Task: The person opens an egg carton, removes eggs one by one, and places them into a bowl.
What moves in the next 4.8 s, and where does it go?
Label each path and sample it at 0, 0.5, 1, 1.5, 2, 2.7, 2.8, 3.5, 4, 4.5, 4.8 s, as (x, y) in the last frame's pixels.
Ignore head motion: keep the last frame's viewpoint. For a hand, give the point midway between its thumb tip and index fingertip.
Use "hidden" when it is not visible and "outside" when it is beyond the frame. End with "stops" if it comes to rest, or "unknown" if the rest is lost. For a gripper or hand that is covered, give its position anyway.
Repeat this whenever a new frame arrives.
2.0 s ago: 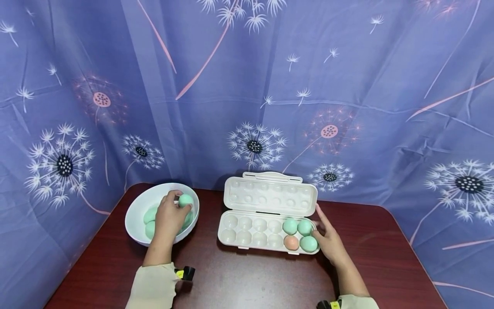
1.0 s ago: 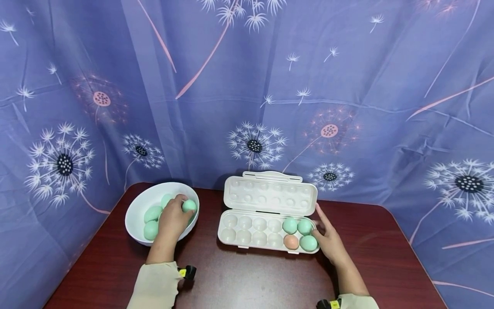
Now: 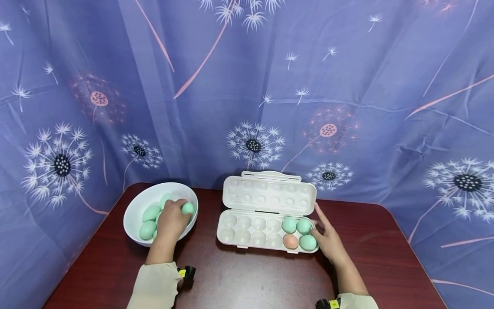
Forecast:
left hand: (190, 208) (189, 210) (190, 210) (190, 207) (194, 197) (221, 202) (225, 204) (257, 221) (278, 231) (292, 239) (295, 242)

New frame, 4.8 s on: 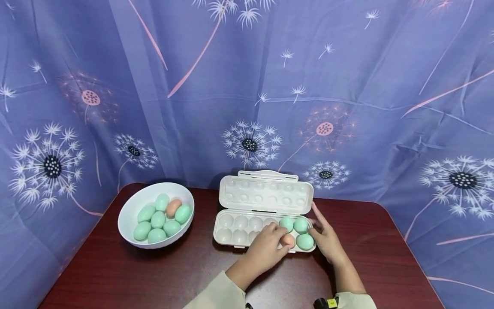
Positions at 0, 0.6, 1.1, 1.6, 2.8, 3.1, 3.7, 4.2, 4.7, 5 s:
brown egg: (287, 241) (288, 241) (288, 241) (288, 241) (289, 242) (289, 241) (288, 238) (285, 236) (277, 229) (270, 226)
left hand: (292, 242) (294, 241) (293, 240) (294, 241) (297, 242) (297, 243) (296, 238) (294, 235) (284, 229) (277, 226)

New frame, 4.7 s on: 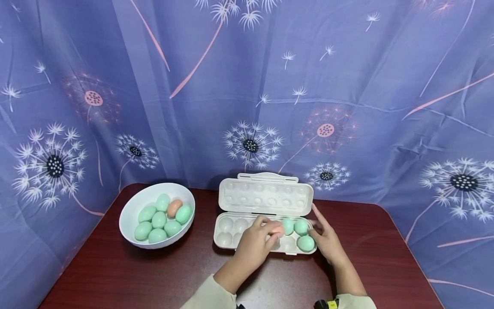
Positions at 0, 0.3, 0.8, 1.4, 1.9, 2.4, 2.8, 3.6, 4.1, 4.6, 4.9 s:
brown egg: (277, 230) (270, 227) (255, 219) (231, 204) (215, 197) (202, 195) (194, 195) (175, 201) (173, 206) stops
left hand: (284, 229) (277, 227) (261, 218) (237, 202) (219, 194) (205, 191) (196, 191) (177, 194) (176, 201) (176, 204) (172, 204)

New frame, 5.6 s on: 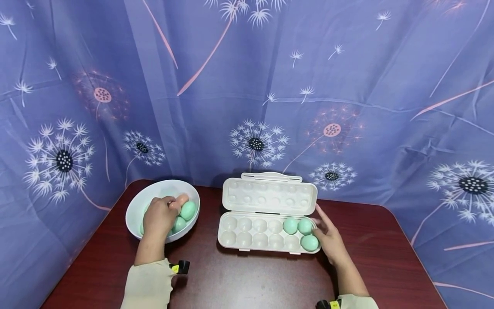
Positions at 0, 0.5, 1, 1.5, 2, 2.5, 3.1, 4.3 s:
left hand: (178, 201) (178, 205) (180, 206) (179, 202) (188, 196) (206, 201) (237, 208) (290, 224)

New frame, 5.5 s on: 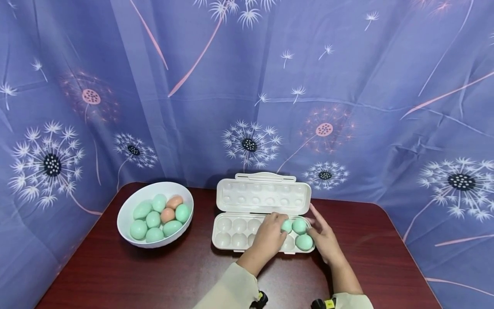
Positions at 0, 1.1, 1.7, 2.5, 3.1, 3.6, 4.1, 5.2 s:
mint green egg: (286, 226) (285, 227) (286, 225) (277, 220) (261, 215) (243, 210) (219, 204) (177, 198)
left hand: (290, 226) (289, 228) (291, 224) (282, 220) (266, 215) (248, 210) (222, 203) (180, 196)

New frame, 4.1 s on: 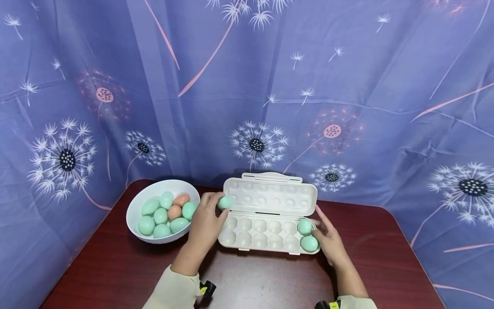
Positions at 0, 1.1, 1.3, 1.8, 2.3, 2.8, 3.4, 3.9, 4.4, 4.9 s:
mint green egg: (225, 203) (184, 196) (180, 198) (177, 201) (178, 202) stops
left hand: (229, 202) (188, 194) (184, 195) (179, 199) (181, 200) (182, 202) (182, 203) (182, 203) (182, 203) (182, 199)

